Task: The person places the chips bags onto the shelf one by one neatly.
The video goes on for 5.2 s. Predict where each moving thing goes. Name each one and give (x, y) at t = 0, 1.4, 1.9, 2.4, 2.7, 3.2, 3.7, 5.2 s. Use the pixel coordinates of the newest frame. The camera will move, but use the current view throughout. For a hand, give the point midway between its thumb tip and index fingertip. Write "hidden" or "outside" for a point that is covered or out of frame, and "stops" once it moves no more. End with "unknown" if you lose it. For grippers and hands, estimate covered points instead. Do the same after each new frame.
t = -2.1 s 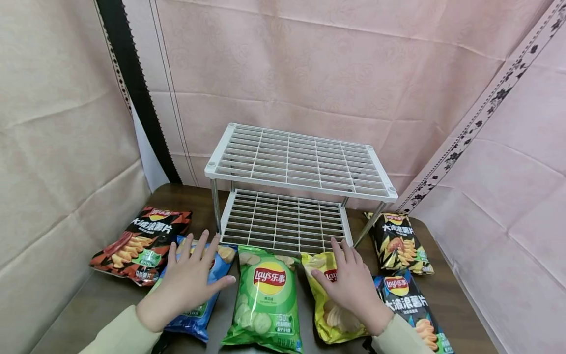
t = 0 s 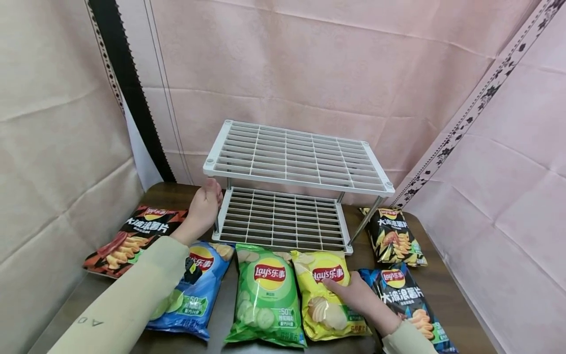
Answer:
yellow Lay's chips bag: (331, 294) (330, 294) (331, 267) (314, 229) (310, 223) (310, 222) (308, 223) (251, 211)
right hand: (333, 279) (337, 269) (336, 245) (324, 215) (322, 209) (321, 210) (320, 213) (262, 208)

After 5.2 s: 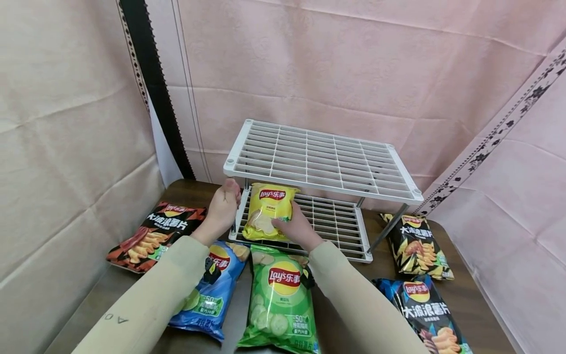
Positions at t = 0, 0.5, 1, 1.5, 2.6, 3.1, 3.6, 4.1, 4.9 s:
right hand: (279, 210) (277, 210) (277, 210) (280, 211) (301, 235) (302, 262) (299, 278) (296, 285) (291, 290)

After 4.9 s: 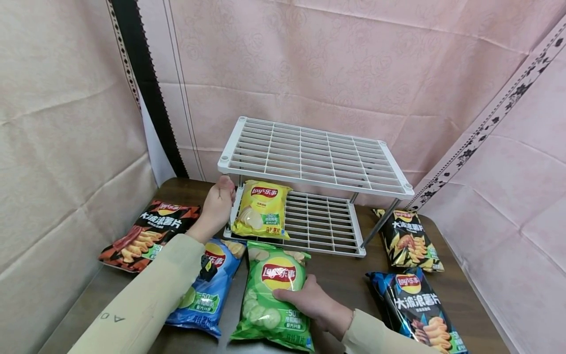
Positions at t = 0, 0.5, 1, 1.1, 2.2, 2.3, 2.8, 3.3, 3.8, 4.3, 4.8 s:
green Lay's chips bag: (275, 295) (274, 294) (281, 295) (283, 295) (312, 270) (313, 265) (317, 237) (317, 219) (314, 215) (308, 215) (306, 214)
right hand: (287, 286) (284, 285) (291, 282) (293, 282) (322, 257) (323, 253) (330, 229) (330, 206) (324, 203) (320, 205) (318, 204)

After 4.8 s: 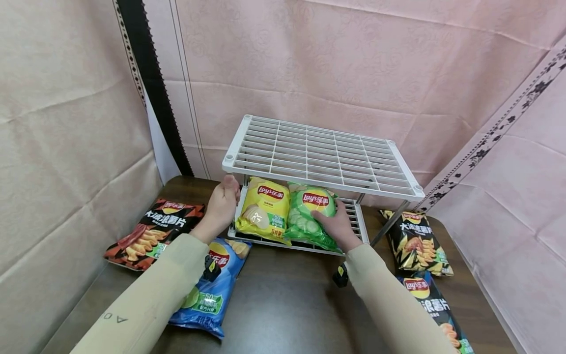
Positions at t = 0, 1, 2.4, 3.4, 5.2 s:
blue and black wavy chips bag: (432, 309) (432, 309) (432, 309) (432, 309) (413, 313)
right hand: (323, 204) (325, 204) (327, 217) (399, 261) (417, 295)

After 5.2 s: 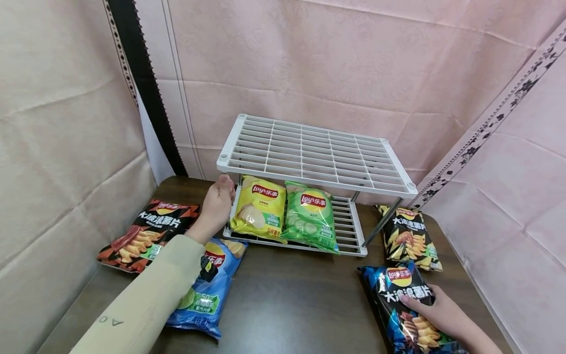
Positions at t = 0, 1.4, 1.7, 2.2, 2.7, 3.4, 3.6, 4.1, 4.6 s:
blue and black wavy chips bag: (408, 308) (395, 305) (380, 295) (349, 257) (339, 218) (343, 208) (340, 210) (337, 211) (340, 214)
right hand: (412, 290) (401, 285) (383, 270) (357, 238) (352, 200) (353, 189) (350, 188) (345, 188) (339, 198)

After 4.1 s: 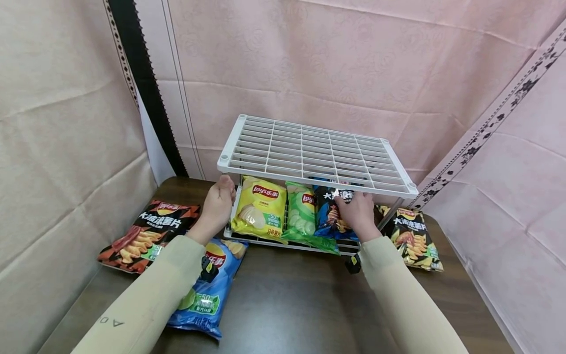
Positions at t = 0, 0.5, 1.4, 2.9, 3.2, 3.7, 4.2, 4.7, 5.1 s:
right hand: (346, 189) (340, 198) (338, 207) (404, 235) (415, 231) (408, 234) (407, 239) (410, 246) (420, 242)

